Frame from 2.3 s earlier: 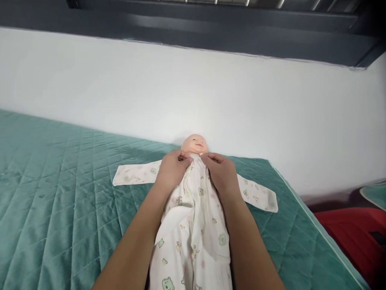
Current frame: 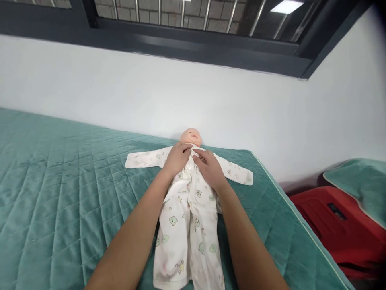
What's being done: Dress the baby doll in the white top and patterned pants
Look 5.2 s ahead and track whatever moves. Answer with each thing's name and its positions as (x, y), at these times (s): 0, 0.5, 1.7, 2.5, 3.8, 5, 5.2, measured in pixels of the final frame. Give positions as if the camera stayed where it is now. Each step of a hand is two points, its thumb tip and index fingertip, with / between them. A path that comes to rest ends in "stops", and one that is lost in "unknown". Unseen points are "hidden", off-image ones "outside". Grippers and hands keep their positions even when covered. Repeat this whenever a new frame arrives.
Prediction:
left hand: (189, 150)/(196, 147) (190, 160)/(190, 156) (192, 158)/(193, 159) (191, 159)/(193, 161) (191, 168)/(190, 170) (196, 170)/(191, 173) (195, 172)/(192, 176)
right hand: (195, 156)/(192, 151) (195, 165)/(198, 165) (197, 160)/(196, 160) (190, 166)/(194, 160) (196, 174)/(209, 182) (195, 163)/(196, 175) (197, 162)/(197, 169)

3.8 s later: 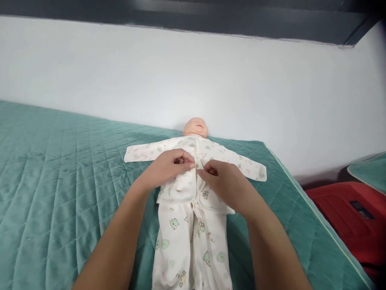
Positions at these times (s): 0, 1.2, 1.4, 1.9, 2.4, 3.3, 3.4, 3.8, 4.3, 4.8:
left hand: (195, 164)/(194, 166) (201, 166)/(195, 170) (201, 169)/(196, 173) (192, 171)/(197, 167) (190, 171)/(194, 163) (189, 174)/(195, 167) (188, 175)/(195, 167) (189, 175)/(195, 166) (190, 173)/(192, 166) (171, 148)/(172, 140)
right hand: (201, 170)/(217, 181) (200, 159)/(201, 172) (202, 157)/(202, 165) (202, 158)/(202, 164) (201, 160)/(202, 165) (198, 159)/(199, 167) (198, 160)/(199, 168) (199, 160)/(201, 166) (196, 162)/(199, 167) (216, 153)/(215, 145)

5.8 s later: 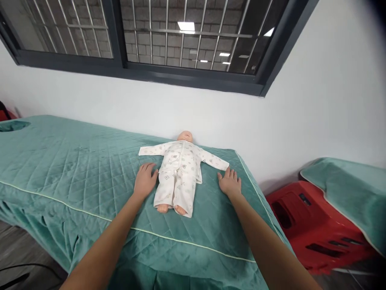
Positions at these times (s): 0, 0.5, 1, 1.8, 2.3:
left hand: (157, 169)/(156, 164) (163, 172)/(167, 170) (161, 175)/(167, 170) (160, 172)/(165, 165) (154, 189)/(157, 183)
right hand: (221, 173)/(230, 168) (196, 185)/(198, 177) (196, 175)/(194, 170) (179, 170)/(176, 168) (177, 195)/(172, 186)

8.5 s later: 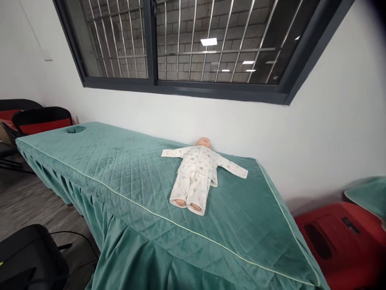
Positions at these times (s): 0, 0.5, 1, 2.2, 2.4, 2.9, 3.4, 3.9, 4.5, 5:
white garment with teal animal prints: hidden (167, 266) (254, 193) (255, 199) stops

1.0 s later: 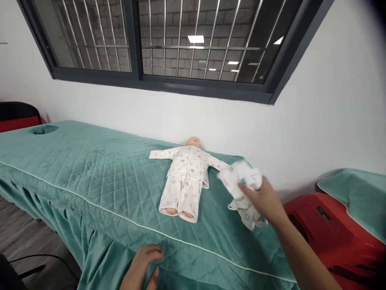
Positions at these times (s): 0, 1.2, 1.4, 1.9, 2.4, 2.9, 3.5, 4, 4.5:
left hand: (155, 262)/(165, 256) (191, 147)/(194, 146) (191, 148)/(194, 146) (191, 148)/(195, 146) (192, 148)/(194, 151) (192, 149)/(194, 150) (192, 148)/(189, 154) (190, 159)/(191, 160) (184, 148)/(182, 152)
right hand: (239, 184)/(247, 177) (194, 149)/(194, 146) (193, 150)/(194, 147) (192, 150)/(193, 147) (193, 155)/(196, 151) (192, 158)/(193, 153) (191, 160)/(195, 153) (191, 160)/(195, 152) (194, 157)/(196, 152)

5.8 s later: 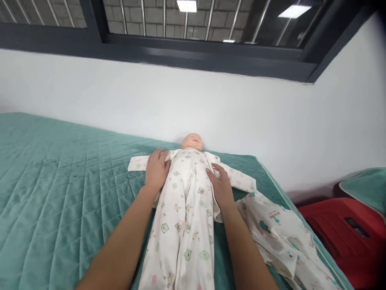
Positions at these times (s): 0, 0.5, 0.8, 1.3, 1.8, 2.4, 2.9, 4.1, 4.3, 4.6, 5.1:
white baby top with green prints: (184, 173) (179, 171) (176, 170) (166, 170) (164, 173) (161, 175) (162, 176) (163, 179) stops
left hand: (169, 160)/(171, 152) (162, 154)/(163, 150) (156, 154)/(157, 152) (157, 157)/(155, 155) (157, 158)/(155, 155) (157, 155)/(157, 155) (152, 156)/(152, 155) (156, 160)/(155, 159) (157, 162)/(155, 158) (158, 162)/(160, 155) (156, 162)/(158, 157)
right hand: (209, 168)/(213, 164) (210, 164)/(206, 156) (212, 161)/(208, 157) (218, 167)/(215, 162) (220, 168)/(215, 161) (162, 162)/(161, 156) (162, 162)/(162, 156) (168, 161)/(170, 157) (168, 161)/(169, 156) (164, 164)/(165, 158) (194, 151)/(190, 151)

